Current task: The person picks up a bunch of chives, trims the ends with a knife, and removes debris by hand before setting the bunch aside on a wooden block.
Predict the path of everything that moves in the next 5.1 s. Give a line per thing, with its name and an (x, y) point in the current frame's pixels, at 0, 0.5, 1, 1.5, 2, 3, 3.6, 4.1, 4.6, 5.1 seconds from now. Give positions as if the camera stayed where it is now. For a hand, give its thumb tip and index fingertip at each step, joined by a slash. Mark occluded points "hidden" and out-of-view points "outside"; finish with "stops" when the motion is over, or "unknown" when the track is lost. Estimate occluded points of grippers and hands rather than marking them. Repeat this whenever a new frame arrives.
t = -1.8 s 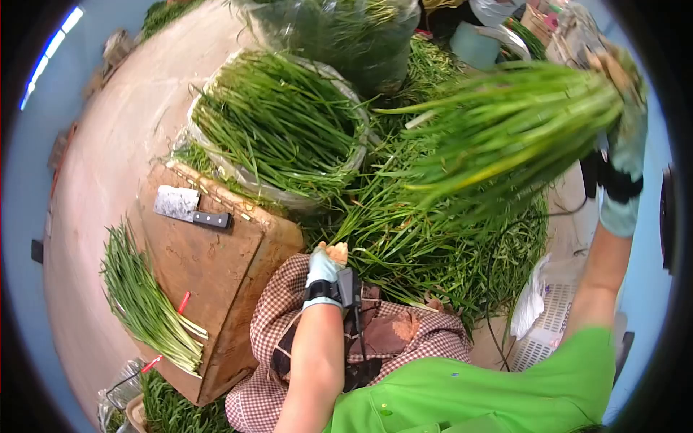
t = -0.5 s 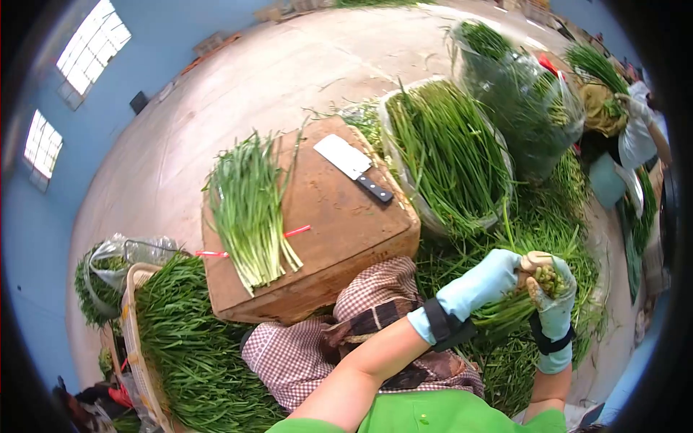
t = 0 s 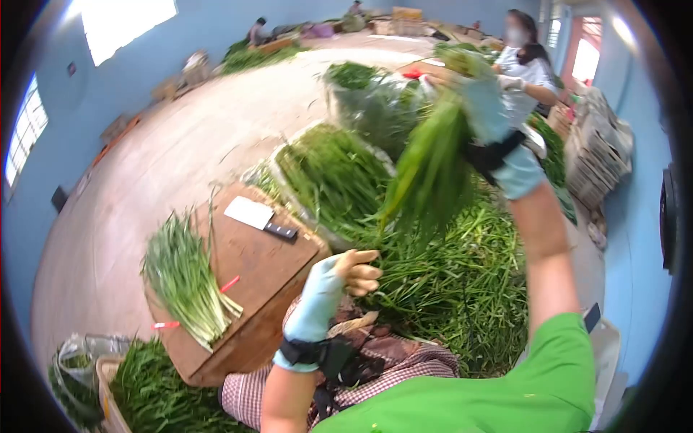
large bunch of green chives: (433, 152) (214, 174) (261, 289) (268, 285) (225, 232) (129, 235) (185, 268) (189, 260) (193, 265) (187, 272)
black-handled cleaver: (259, 218) (259, 218) (259, 218) (259, 218) (259, 218) (259, 218) (259, 218) (268, 202) (252, 195) (246, 214)
left hand: (351, 251)/(370, 254) (196, 275)/(247, 262) (268, 322)/(281, 319) (264, 300)/(271, 300) (246, 270)/(233, 253) (187, 225)/(179, 220) (191, 254)/(196, 252) (243, 260)/(227, 235) (249, 248)/(228, 219) (244, 238)/(218, 212)
right hand: (452, 74)/(445, 62) (214, 266)/(204, 250) (316, 322)/(302, 309) (275, 274)/(272, 282) (231, 254)/(229, 218) (163, 224)/(146, 202) (196, 213)/(194, 205) (281, 206)/(282, 201) (263, 213)/(268, 207) (265, 229)/(269, 223)

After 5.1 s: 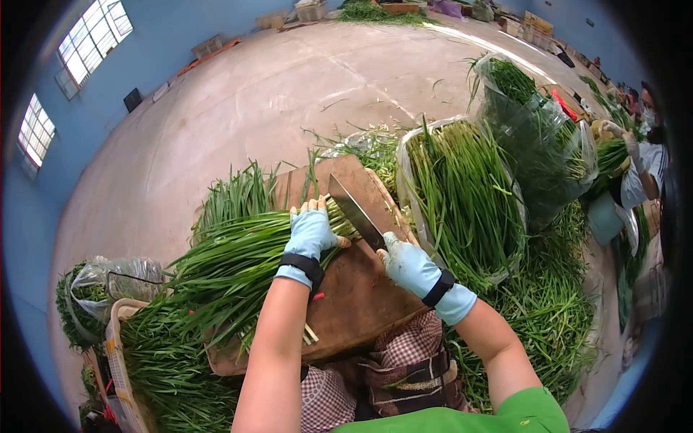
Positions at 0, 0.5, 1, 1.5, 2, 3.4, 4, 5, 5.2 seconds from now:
large bunch of green chives: (254, 258) (254, 258) (250, 260) (250, 260) (252, 265) (185, 202) (284, 309) (428, 419) (610, 332)
black-handled cleaver: (361, 220) (355, 216) (341, 209) (364, 166) (393, 266) stops
left hand: (346, 245)/(320, 197) (343, 240)/(322, 203) (339, 238)/(321, 205) (340, 239)/(323, 203) (347, 293)/(360, 292) (330, 311)/(305, 275) (385, 352)/(350, 242) (514, 374)/(490, 320) unknown
right hand: (381, 253)/(388, 244) (374, 244)/(382, 238) (361, 234)/(367, 230) (380, 180)/(381, 182) (380, 272)/(383, 246) (332, 340)/(317, 253) (336, 358)/(327, 232) (577, 393)/(579, 343) (577, 367)/(570, 329)

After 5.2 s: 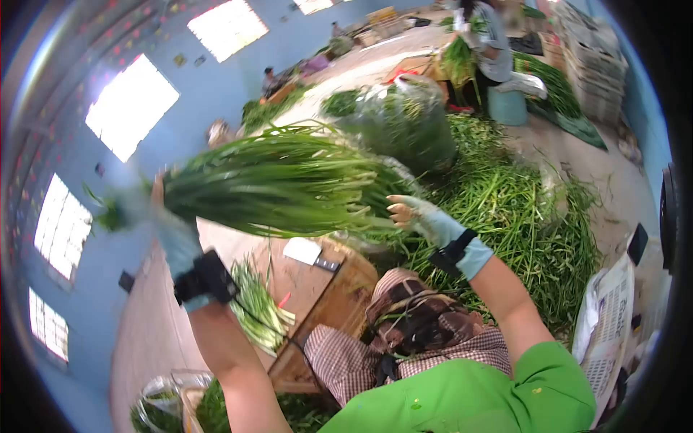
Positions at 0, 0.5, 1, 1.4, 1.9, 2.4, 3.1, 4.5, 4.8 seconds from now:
large bunch of green chives: (260, 186) (407, 214) (386, 265) (372, 316) (357, 306) (361, 314) (357, 316) (363, 317) (367, 312)
left hand: (166, 183)/(180, 170) (309, 208)/(318, 198) (341, 259)/(336, 267) (311, 343)/(305, 345) (294, 341)/(295, 330) (314, 345)/(303, 336) (304, 347)/(305, 338) (305, 346)/(307, 338) (305, 343)/(309, 335)
right hand: (402, 203)/(391, 195) (489, 214)/(481, 205) (481, 240)/(474, 236) (439, 271)/(438, 271) (432, 267)/(424, 268) (415, 267)/(399, 265) (392, 282)/(392, 276) (458, 234)/(462, 236) (406, 266)/(410, 272)

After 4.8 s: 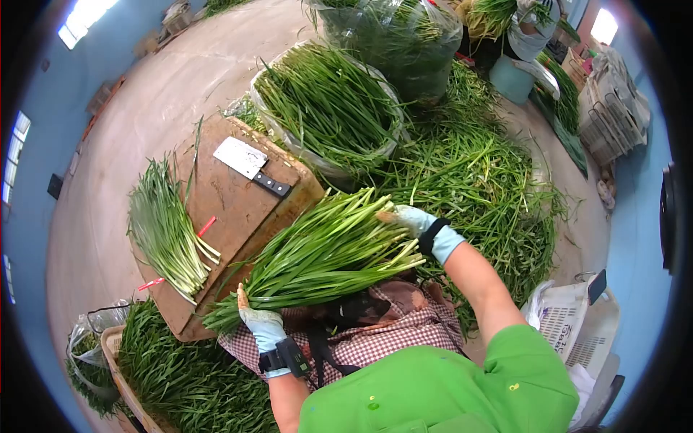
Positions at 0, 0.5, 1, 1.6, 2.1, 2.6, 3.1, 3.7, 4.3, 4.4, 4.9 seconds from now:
large bunch of green chives: (316, 258) (317, 267) (321, 262) (317, 265) (324, 264) (314, 268) (304, 253) (311, 196) (299, 181) (291, 186) (251, 216)
left hand: (235, 294)/(239, 280) (235, 305)/(235, 289) (237, 299)/(239, 285) (234, 298)/(236, 285) (235, 297)/(238, 285) (231, 297)/(232, 283) (206, 271)/(215, 255) (185, 186)/(196, 172) (144, 170)/(158, 154) (133, 180)/(149, 163) (95, 247)/(99, 215)
right hand: (383, 213)/(380, 219) (387, 244)/(387, 241) (405, 228)/(410, 226) (387, 241)/(400, 240) (462, 212)/(464, 205) (366, 236)/(372, 231) (447, 215)/(455, 213) (399, 233)/(393, 227) (435, 227)/(446, 211) (435, 213)/(452, 177) (430, 211)/(422, 203)

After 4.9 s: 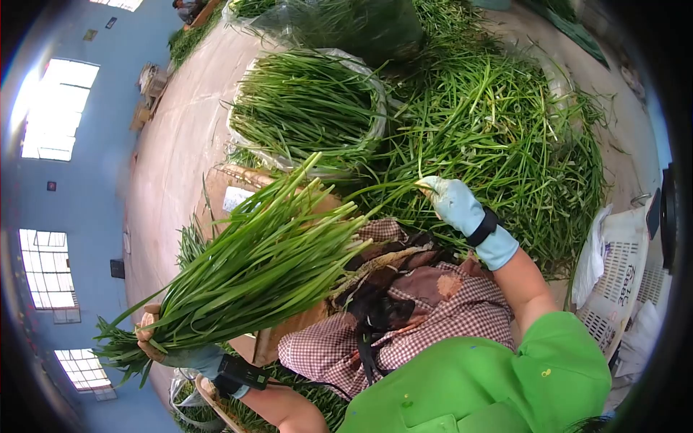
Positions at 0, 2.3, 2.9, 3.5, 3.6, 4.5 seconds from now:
large bunch of green chives: (249, 273) (251, 319) (225, 323) (219, 336) (209, 331) (238, 255)
left hand: (147, 344)/(140, 326) (159, 368)/(153, 367) (151, 361)/(139, 363) (140, 368)/(144, 365) (134, 361)/(131, 354) (134, 292)/(143, 279)
right hand: (432, 191)/(420, 185) (323, 249)/(317, 230) (432, 178)/(436, 169) (336, 246)/(334, 236) (391, 213)/(375, 166) (289, 101)/(279, 65)

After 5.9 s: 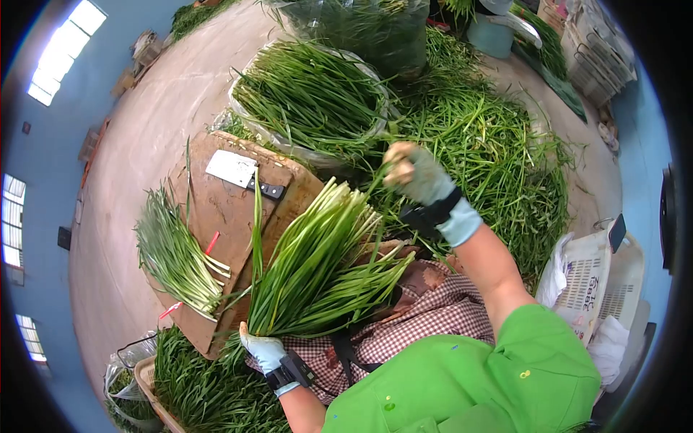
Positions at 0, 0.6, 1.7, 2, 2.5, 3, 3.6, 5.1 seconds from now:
right hand: (396, 147)/(393, 155) (351, 204)/(353, 202) (491, 137)/(463, 131) (369, 205)/(368, 220) (382, 185)/(375, 192) (431, 144)/(414, 148) (382, 192)/(377, 207) (384, 205)/(389, 208)

